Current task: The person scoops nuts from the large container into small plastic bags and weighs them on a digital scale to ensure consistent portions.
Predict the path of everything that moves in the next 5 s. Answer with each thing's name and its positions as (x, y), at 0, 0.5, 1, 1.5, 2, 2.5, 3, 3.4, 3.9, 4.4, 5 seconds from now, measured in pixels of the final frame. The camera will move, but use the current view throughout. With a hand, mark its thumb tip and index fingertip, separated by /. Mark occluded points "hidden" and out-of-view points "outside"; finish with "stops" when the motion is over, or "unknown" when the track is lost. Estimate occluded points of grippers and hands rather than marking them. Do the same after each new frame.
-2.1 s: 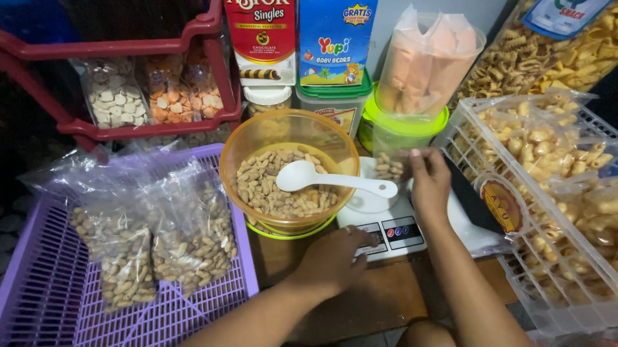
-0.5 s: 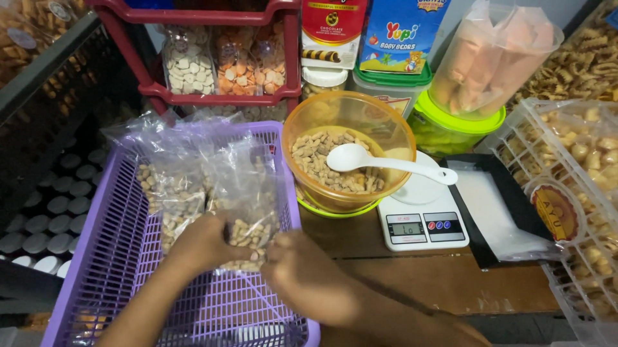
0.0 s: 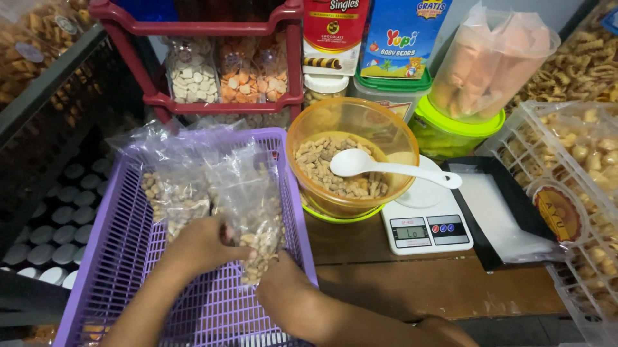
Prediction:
clear bag of peanuts: (251, 217) (250, 220) (247, 225) (261, 227) stops
small clear plastic bag: hidden hidden hidden (465, 204) (474, 215) (428, 238) (429, 271) (386, 279) (383, 289) (359, 278) (332, 276)
left hand: (253, 254)/(230, 246) (250, 308)/(290, 227) (249, 301)/(280, 212) (396, 287)/(376, 279) (400, 273)/(408, 260) (415, 263)/(404, 233) (401, 242)/(389, 259) (396, 255)/(382, 236) (371, 252)/(398, 231) (361, 241)/(354, 242) (320, 243)/(343, 255)
right hand: (270, 299)/(265, 294) (306, 242)/(303, 242) (459, 144)/(461, 148) (465, 221)/(468, 219) (497, 188)/(504, 194) (443, 227)/(460, 244) (446, 216)/(455, 227) (416, 241)/(418, 243) (419, 257)/(409, 255) (404, 270)/(394, 271) (424, 205)/(442, 189)

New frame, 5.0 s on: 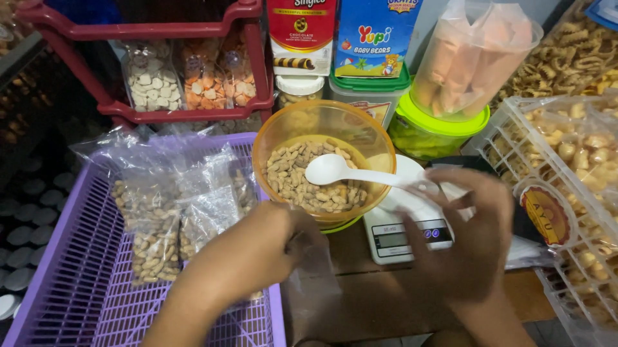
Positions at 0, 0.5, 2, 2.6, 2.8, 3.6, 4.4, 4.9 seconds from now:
small clear plastic bag: (311, 280) (305, 280) (306, 262) (300, 256) (302, 252) (304, 249) (310, 253) (306, 250)
white plastic spoon: (367, 175) (344, 174) (370, 179) (388, 170) (400, 166) (412, 169) (400, 207) (385, 223)
left hand: (298, 246)/(322, 257) (282, 240)/(305, 250) (284, 241)/(314, 231) (283, 219)/(308, 211) (288, 217)/(311, 206) (291, 207)/(303, 199) (285, 210)/(299, 202) (285, 207)/(293, 190)
right hand: (401, 204)/(418, 186) (353, 195)/(360, 171) (424, 151)/(431, 147) (455, 153)/(461, 158) (481, 154)/(483, 158) (510, 169)/(511, 174) (515, 231)/(528, 222) (509, 265)/(521, 252)

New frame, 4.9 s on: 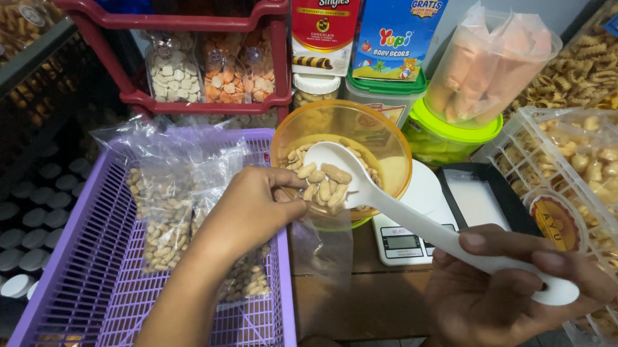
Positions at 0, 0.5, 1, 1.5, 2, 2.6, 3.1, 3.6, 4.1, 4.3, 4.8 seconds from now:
small clear plastic bag: (321, 249) (320, 243) (310, 241) (311, 244) (314, 252) (313, 249) (319, 248) stops
white plastic spoon: (420, 224) (414, 232) (401, 174) (391, 186) (397, 181) (392, 187) (408, 176) (420, 172) (444, 186) (444, 196) (426, 237)
left hand: (302, 205)/(309, 189) (307, 201)/(313, 184) (301, 206)/(318, 203) (293, 209)/(319, 208) (305, 210)/(325, 211) (305, 208)/(322, 212) (316, 206)/(329, 206) (316, 203)/(333, 207) (310, 202)/(330, 196) (315, 204)/(328, 198) (321, 208)/(331, 207)
right hand: (538, 272)/(547, 261) (532, 283)/(547, 280) (440, 192)/(442, 181) (433, 177)/(431, 176) (447, 166)/(450, 165) (433, 170)/(434, 167) (478, 162)/(479, 164) (498, 166)/(500, 168) (559, 194)/(557, 192) (559, 209)/(560, 204) (557, 292)/(561, 300)

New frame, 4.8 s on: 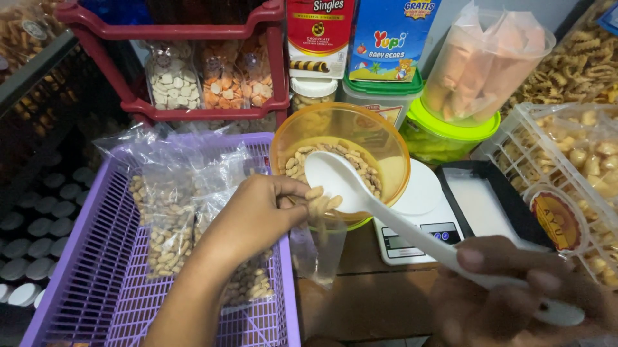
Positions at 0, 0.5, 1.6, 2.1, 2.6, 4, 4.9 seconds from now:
white plastic spoon: (417, 236) (381, 177) (423, 170) (443, 199) (420, 257) (399, 175) (402, 176)
left hand: (315, 209)/(325, 208) (306, 208)/(321, 201) (303, 204)/(323, 192) (305, 205)/(319, 192) (307, 204)/(319, 191) (300, 202)/(322, 190) (301, 203)/(322, 191)
right hand: (546, 287)/(551, 296) (403, 182)/(398, 175) (503, 163)/(508, 167) (556, 207)/(566, 199) (525, 308)/(470, 280) (451, 158)/(451, 158) (466, 158)/(467, 157)

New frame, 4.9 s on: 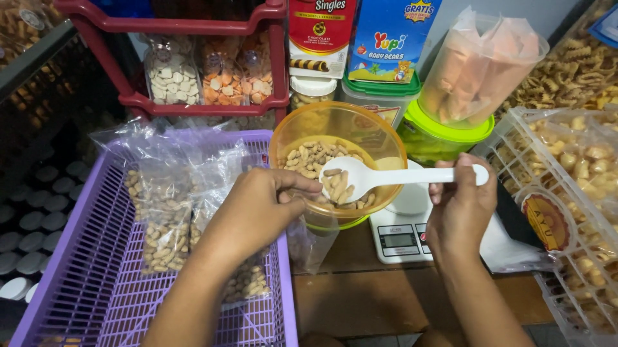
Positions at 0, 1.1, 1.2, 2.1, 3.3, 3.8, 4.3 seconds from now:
white plastic spoon: (401, 176) (442, 211) (439, 216) (404, 188) (423, 175) (431, 238) (382, 236)
right hand: (464, 160)/(465, 159) (557, 230)/(565, 222) (553, 246)/(558, 236) (457, 210)/(463, 204) (506, 169)/(510, 173) (510, 271)/(535, 275) (444, 295)/(462, 314)

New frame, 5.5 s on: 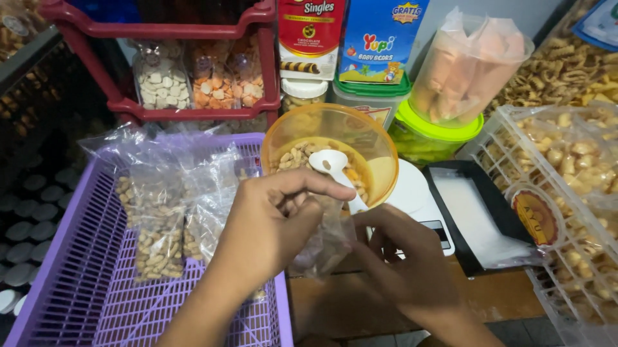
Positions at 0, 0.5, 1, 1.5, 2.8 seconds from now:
small clear plastic bag: (323, 241) (330, 244) (336, 252) (394, 220) (356, 178)
left hand: (315, 209)/(349, 200) (302, 211)/(343, 192) (315, 202)/(334, 212) (374, 228)/(345, 160) (378, 225)/(357, 174)
right hand: (348, 244)/(352, 231) (358, 240)/(364, 242) (299, 280)/(317, 223) (397, 209)/(373, 216) (418, 235)/(424, 236)

